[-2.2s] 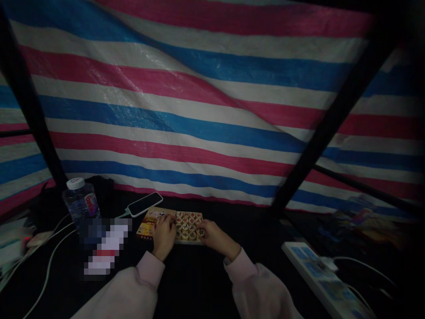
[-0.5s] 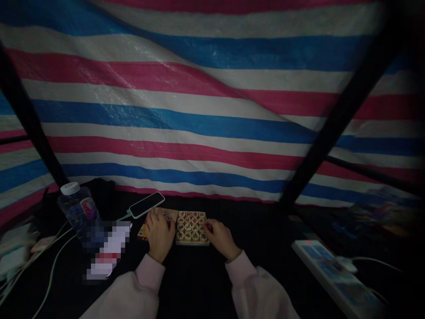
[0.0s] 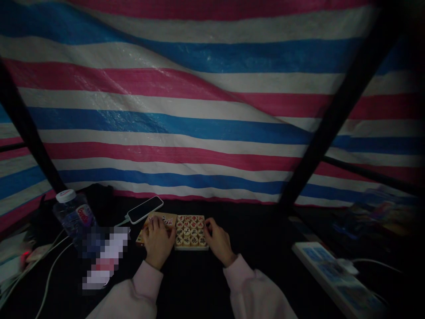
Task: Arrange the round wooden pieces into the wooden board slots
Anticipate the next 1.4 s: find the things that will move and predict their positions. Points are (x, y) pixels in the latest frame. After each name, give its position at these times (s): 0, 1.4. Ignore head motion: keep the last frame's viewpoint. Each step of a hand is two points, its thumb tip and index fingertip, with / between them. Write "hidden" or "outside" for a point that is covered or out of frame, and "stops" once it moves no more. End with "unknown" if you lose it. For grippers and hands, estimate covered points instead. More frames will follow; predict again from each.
yellow printed box lid: (157, 229) (192, 232)
left hand: (172, 227)/(161, 218) (194, 242)/(182, 216)

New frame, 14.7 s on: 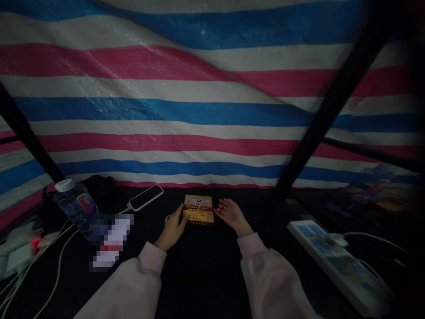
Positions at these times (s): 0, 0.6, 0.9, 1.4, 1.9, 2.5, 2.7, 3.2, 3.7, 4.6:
yellow printed box lid: (199, 209) (199, 208) (200, 207) (201, 205) (192, 210) (172, 207) (168, 208) stops
wooden tray of round chess pieces: hidden hidden (200, 219) (201, 219) (209, 216) (199, 210) stops
left hand: (186, 215)/(184, 203) (187, 213)/(185, 202) (186, 211)/(185, 201) (188, 214)/(184, 201) (180, 205)/(180, 202) (155, 204)/(154, 199) (153, 205)/(153, 201) (151, 207)/(148, 201) (172, 209)/(172, 204) (184, 216)/(172, 201)
right hand: (223, 199)/(222, 199) (220, 200)/(216, 200) (220, 200)/(217, 199) (219, 202)/(219, 203) (218, 199)/(213, 202) (209, 207)/(206, 206) (209, 207)/(205, 206) (208, 210)/(206, 205) (208, 212)/(207, 207) (206, 211)/(208, 209)

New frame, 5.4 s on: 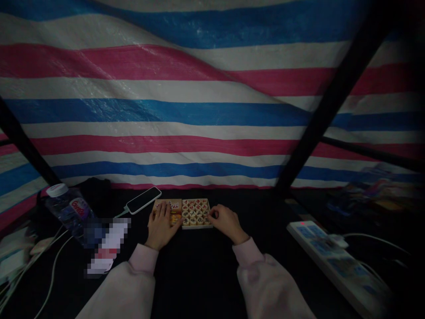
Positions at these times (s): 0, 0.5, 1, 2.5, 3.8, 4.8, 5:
round wooden chess piece: (208, 222) (208, 222) hidden (210, 201) stops
left hand: (181, 218)/(169, 204) (181, 218)/(169, 205) (181, 217)/(169, 204) (185, 222)/(169, 204) (185, 228)/(170, 203) stops
right hand: (209, 215)/(210, 216) (206, 223)/(209, 220) (204, 225)/(207, 214) (212, 210)/(205, 200) (213, 206)/(208, 203) stops

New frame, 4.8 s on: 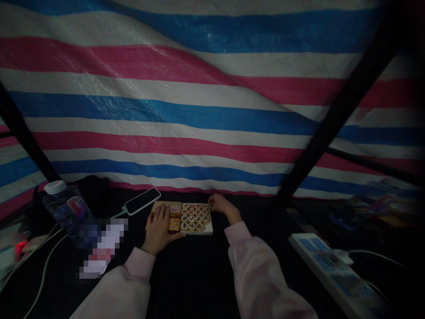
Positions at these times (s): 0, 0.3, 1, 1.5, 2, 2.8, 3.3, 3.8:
round wooden chess piece: (199, 228) (199, 228) (199, 228) (199, 228) hidden hidden (218, 209) (217, 206)
right hand: (212, 211)/(208, 206) (211, 209)/(209, 206) (212, 210)/(208, 206) (200, 225)/(199, 216) unknown

